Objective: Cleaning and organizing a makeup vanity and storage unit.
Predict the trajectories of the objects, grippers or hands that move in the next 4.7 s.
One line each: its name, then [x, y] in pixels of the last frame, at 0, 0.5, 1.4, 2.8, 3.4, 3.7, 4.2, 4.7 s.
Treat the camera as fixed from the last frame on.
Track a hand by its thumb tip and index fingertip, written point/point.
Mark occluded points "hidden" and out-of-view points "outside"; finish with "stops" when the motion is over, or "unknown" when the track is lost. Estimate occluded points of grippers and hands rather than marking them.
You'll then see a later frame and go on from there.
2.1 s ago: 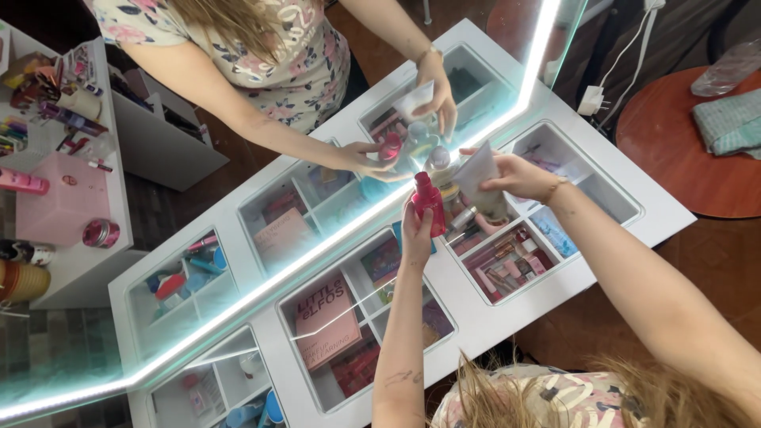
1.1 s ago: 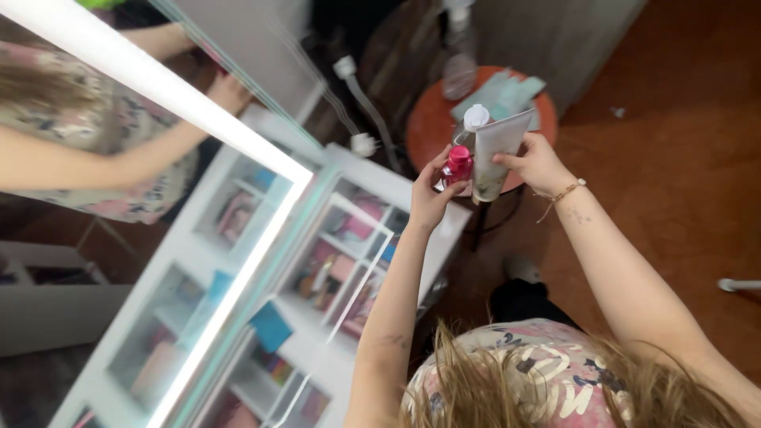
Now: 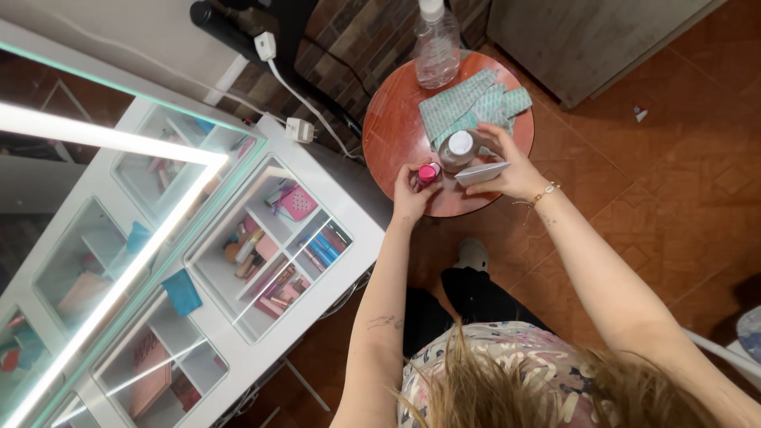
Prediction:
flat blue square pad: [182, 292] [182, 292] [188, 263] [391, 152] [388, 166] stops
clear trigger spray bottle: [436, 48] [436, 48] [436, 48] [436, 48] [437, 76] [371, 151] [385, 300] [348, 317]
left hand: [440, 184]/[427, 169] [357, 200]/[341, 190] [215, 265]/[201, 260] [374, 150]/[358, 137] [378, 182]/[379, 177] [393, 222]/[345, 212] [389, 362]/[349, 364] outside
right hand: [469, 193]/[476, 126] [478, 199]/[498, 138] [420, 214]/[425, 203] [567, 99]/[574, 90] [419, 85]/[419, 65] [341, 209]/[326, 168] [318, 310]/[315, 282] [271, 332]/[282, 318]

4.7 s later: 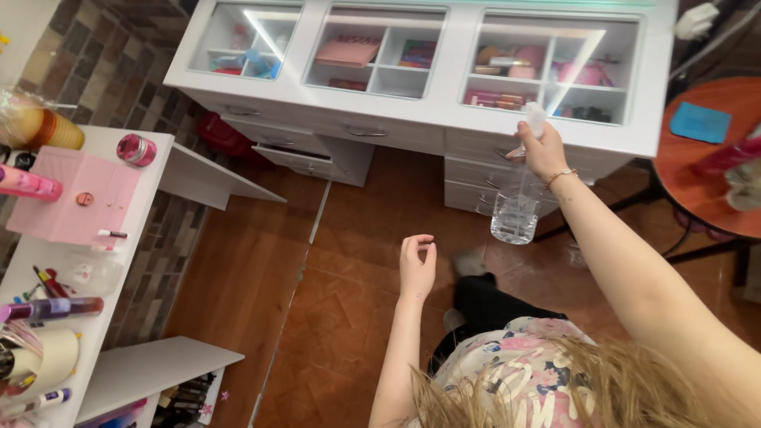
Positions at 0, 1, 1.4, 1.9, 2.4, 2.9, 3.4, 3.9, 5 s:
clear trigger spray bottle: [520, 193] [362, 134] [306, 127] [328, 117] [385, 175] [453, 196] [516, 217] [575, 240] [756, 88]
left hand: [432, 245]/[430, 239] [306, 165]/[307, 163] [252, 156]/[255, 154] [248, 154]/[252, 153] [293, 146]/[297, 145] [339, 162]/[344, 162] [411, 212]/[416, 212] [554, 255]/[572, 214] outside
right hand: [521, 122]/[521, 129] [311, 66]/[320, 82] [251, 61]/[260, 79] [288, 39]/[297, 50] [353, 98]/[357, 109] [445, 113]/[444, 127] [530, 145]/[529, 148] [621, 192]/[628, 178] outside

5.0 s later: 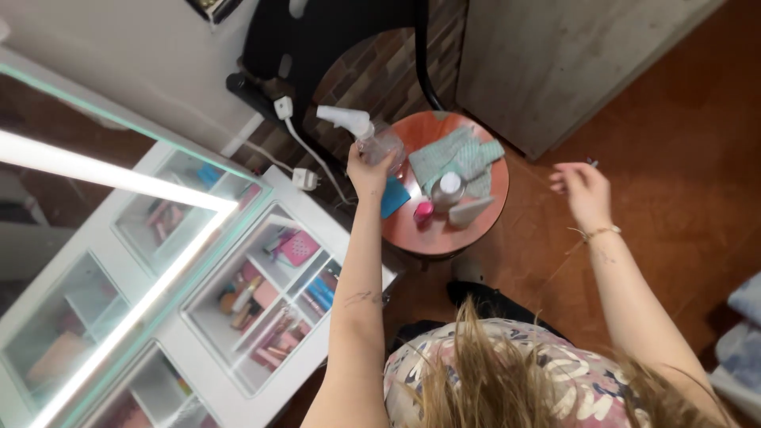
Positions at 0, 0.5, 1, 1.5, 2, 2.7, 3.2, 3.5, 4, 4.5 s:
clear trigger spray bottle: [375, 143] [378, 143] [374, 142] [401, 150] stops
mint green cleaning cloth: [457, 163] [451, 160] [474, 160] [508, 130] [578, 173] outside outside outside outside outside
left hand: [394, 151]/[372, 141] [397, 151]/[371, 137] [395, 158]/[364, 139] [389, 214]/[373, 206] [413, 304]/[409, 289] outside outside outside outside outside/[351, 423]
right hand: [573, 165]/[562, 166] [446, 151]/[439, 130] [481, 152]/[482, 142] [519, 104]/[514, 94] [633, 146]/[599, 120] [432, 424]/[411, 397] outside outside outside outside

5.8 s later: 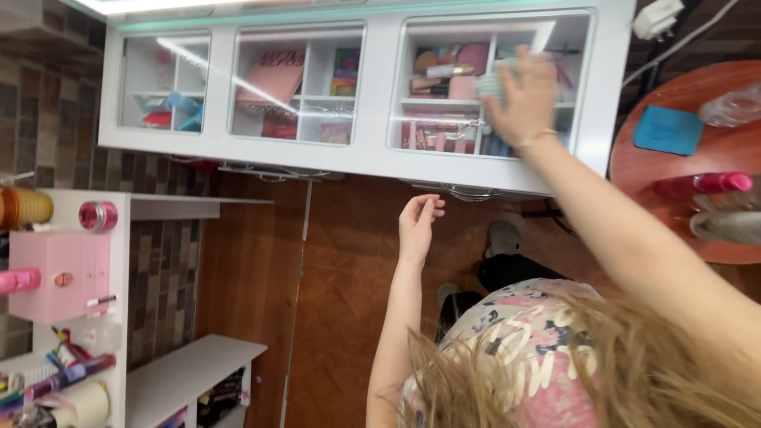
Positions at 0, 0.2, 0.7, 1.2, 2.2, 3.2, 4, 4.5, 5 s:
mint green cleaning cloth: [511, 81] [446, 144] [585, 100] [587, 160] [467, 66] [488, 99] [478, 82] [472, 91] [406, 145]
left hand: [431, 201]/[438, 197] [417, 206]/[424, 203] [429, 203]/[437, 202] [435, 200]/[442, 198] [374, 210]/[380, 205] [415, 157]/[416, 157] [272, 245]/[271, 250] [266, 241]/[265, 229] [325, 203]/[320, 192]
right hand: [486, 97]/[503, 64] [434, 162]/[424, 130] [567, 107]/[569, 80] [565, 172]/[564, 141] [460, 79]/[449, 59] [482, 104]/[475, 84] [481, 96]/[473, 75] [473, 103]/[471, 85] [398, 161]/[394, 143]

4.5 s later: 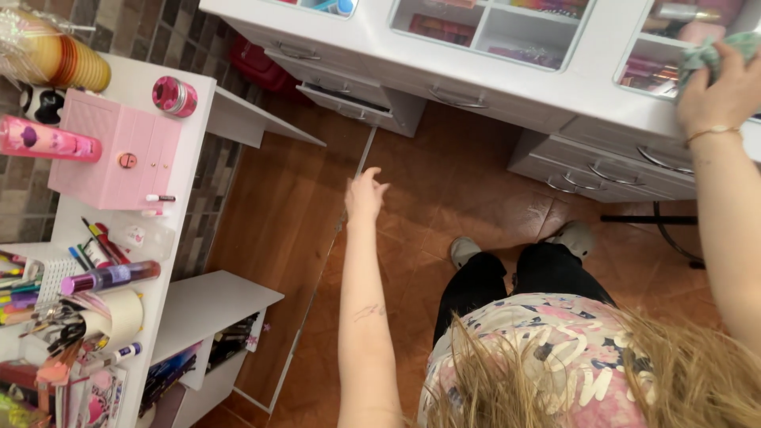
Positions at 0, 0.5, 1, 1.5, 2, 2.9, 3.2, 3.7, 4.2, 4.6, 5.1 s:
mint green cleaning cloth: [717, 62] [615, 107] [608, 46] outside [635, 76] outside outside outside [714, 13] outside outside
left hand: [374, 185]/[378, 170] [464, 157]/[462, 142] [462, 164]/[457, 186] [478, 165]/[474, 183] [526, 147]/[521, 167] [588, 67]/[587, 97] [545, 71]/[551, 99] [473, 63]/[478, 88] [503, 49]/[492, 74] [530, 45]/[519, 75] [539, 38]/[537, 69]
right hand: [712, 78]/[719, 55] [591, 125]/[599, 101] [586, 55]/[593, 33] [757, 138]/outside [605, 91]/[621, 63] outside outside [551, 3]/outside [702, 24]/outside outside [754, 110]/[757, 86]

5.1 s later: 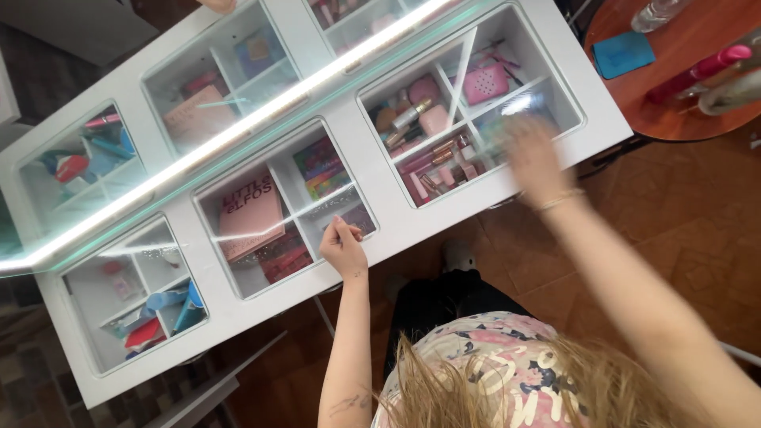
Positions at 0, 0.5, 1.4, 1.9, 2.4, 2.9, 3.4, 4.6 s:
mint green cleaning cloth: [517, 128] [501, 154] [250, 291] [346, 195] [436, 197] [229, 295] [417, 156] [226, 260]
left hand: [335, 218]/[355, 233] [325, 233]/[343, 250] [231, 328]/[211, 319] [236, 327]/[202, 319] [227, 328]/[195, 318] [215, 333]/[194, 314] [203, 332]/[190, 312] [213, 300]/[202, 292]
right hand: [511, 147]/[496, 133] [491, 170]/[494, 146] [267, 299]/[244, 287] [338, 211]/[337, 188] [426, 206]/[426, 185] [238, 305]/[224, 290] [401, 176]/[408, 151] [241, 267]/[216, 259]

